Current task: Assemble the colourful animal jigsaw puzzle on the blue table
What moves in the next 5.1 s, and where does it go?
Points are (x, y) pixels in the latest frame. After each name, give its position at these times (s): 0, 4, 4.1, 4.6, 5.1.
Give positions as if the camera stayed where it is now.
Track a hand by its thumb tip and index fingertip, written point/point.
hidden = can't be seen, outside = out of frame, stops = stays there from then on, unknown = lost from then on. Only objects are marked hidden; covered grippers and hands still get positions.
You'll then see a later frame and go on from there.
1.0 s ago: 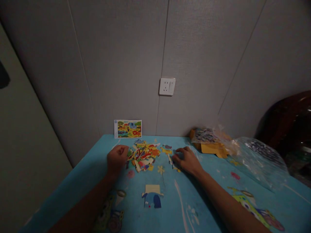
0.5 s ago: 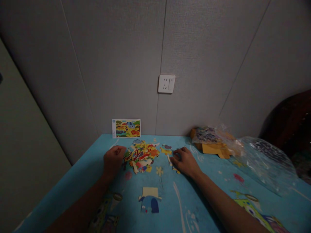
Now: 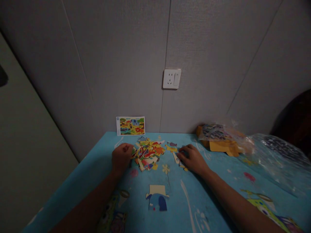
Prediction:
left hand: (131, 146)/(132, 150) (131, 165)/(130, 149) (146, 162)/(143, 142) (143, 155)/(146, 147) (137, 149)/(141, 145)
right hand: (178, 153)/(179, 151) (187, 180)/(183, 178) (167, 158)/(164, 155) (152, 159)/(153, 149) (172, 149)/(169, 149)

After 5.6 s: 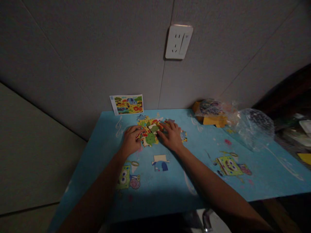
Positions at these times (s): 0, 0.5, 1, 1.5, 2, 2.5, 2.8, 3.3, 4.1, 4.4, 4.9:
green puzzle piece: (150, 138) (150, 138) (149, 142) (149, 139) (163, 128) hidden hidden hidden hidden hidden hidden
left hand: (137, 142)/(145, 133) (144, 138)/(145, 131) (149, 148)/(149, 133) (144, 136)/(146, 130) (130, 130)/(132, 126) (138, 133)/(139, 124) (142, 139)/(143, 129) (142, 143)/(143, 131) (140, 134)/(138, 126) (143, 139)/(142, 130) (139, 148)/(135, 129)
right hand: (159, 134)/(160, 126) (160, 133)/(158, 130) (154, 141)/(153, 133) (149, 147)/(148, 134) (163, 132)/(163, 126) (146, 149)/(149, 135) (149, 143)/(150, 138) (160, 136)/(160, 130) (149, 148)/(152, 145) (150, 148)/(150, 143) (164, 135)/(166, 132)

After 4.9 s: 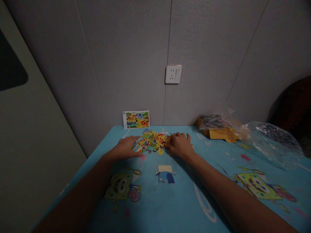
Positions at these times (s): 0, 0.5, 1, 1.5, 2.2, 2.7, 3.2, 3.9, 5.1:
blue and yellow elephant body puzzle piece: (147, 131) (147, 131) (147, 131) (147, 131) (147, 131) (147, 131) (147, 130) (161, 147) (171, 148)
left hand: (143, 155)/(141, 137) (153, 156)/(156, 137) (143, 154)/(144, 140) (141, 142)/(138, 130) (143, 146)/(142, 132) (145, 154)/(145, 142) (148, 154)/(146, 142) (158, 152)/(160, 142) (162, 183)/(164, 171)
right hand: (169, 143)/(171, 141) (153, 149)/(152, 140) (176, 138)/(175, 136) (159, 146)/(158, 141) (165, 143)/(166, 145) (165, 143)/(166, 144) (146, 134)/(149, 129) (161, 157)/(164, 138) (173, 146)/(176, 153)

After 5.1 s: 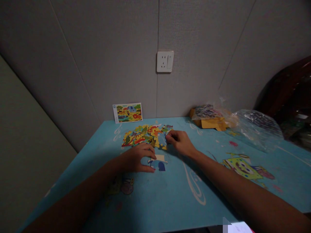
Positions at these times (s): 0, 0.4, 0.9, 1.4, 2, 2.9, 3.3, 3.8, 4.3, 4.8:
blue elephant head puzzle piece: (158, 162) (156, 156) (156, 158) (156, 160) (156, 163) stops
blue and yellow elephant body puzzle piece: (163, 139) (157, 165) (156, 174) (156, 177) (156, 180) (157, 181) (158, 181) (161, 184) (161, 184) (158, 182)
left hand: (154, 174)/(156, 162) (153, 166)/(154, 157) (149, 168)/(154, 164) (150, 173)/(154, 164) (151, 173)/(153, 165) (151, 172)/(153, 165) (153, 178)/(155, 164) (154, 169)/(155, 159) (148, 174)/(152, 159) (148, 167)/(151, 158)
right hand: (165, 138)/(168, 144) (160, 159)/(168, 163) (164, 172)/(163, 168) (165, 177)/(159, 168) (169, 180)/(156, 169) (168, 180)/(156, 170) (166, 178)/(157, 169) (165, 158)/(166, 157) (165, 168)/(157, 156) (165, 167)/(158, 156)

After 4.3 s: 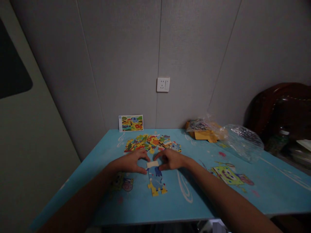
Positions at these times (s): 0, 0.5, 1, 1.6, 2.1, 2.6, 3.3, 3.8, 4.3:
left hand: (147, 176)/(150, 164) (147, 170)/(149, 163) (141, 147)/(139, 146) (142, 144)/(141, 145) (149, 149)/(150, 148) (150, 152)/(150, 146) (139, 146)/(135, 145) (139, 148)/(137, 146) (141, 149)/(138, 147)
right hand: (161, 172)/(155, 162) (161, 172)/(156, 162) (159, 152)/(160, 153) (160, 147)/(160, 149) (153, 152)/(150, 144) (156, 149)/(155, 137) (163, 147)/(165, 140) (163, 144)/(165, 139) (164, 142)/(166, 136)

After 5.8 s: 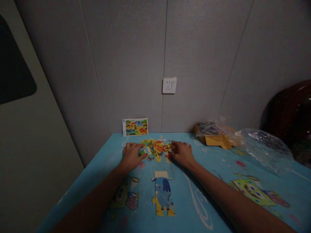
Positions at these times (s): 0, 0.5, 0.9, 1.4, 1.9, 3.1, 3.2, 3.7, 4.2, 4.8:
left hand: (146, 155)/(145, 146) (152, 159)/(154, 147) (147, 151)/(151, 148) (139, 152)/(144, 150) (155, 158)/(154, 142) (148, 155)/(148, 149) (150, 159)/(152, 151) (150, 160)/(153, 153) (153, 166)/(157, 149) (150, 157)/(155, 146)
right hand: (171, 152)/(172, 144) (162, 157)/(160, 146) (162, 157)/(163, 142) (170, 153)/(169, 148) (161, 157)/(161, 143) (161, 156)/(158, 150) (161, 157)/(158, 151) (161, 158)/(162, 153) (160, 159)/(161, 151) (161, 162)/(158, 149)

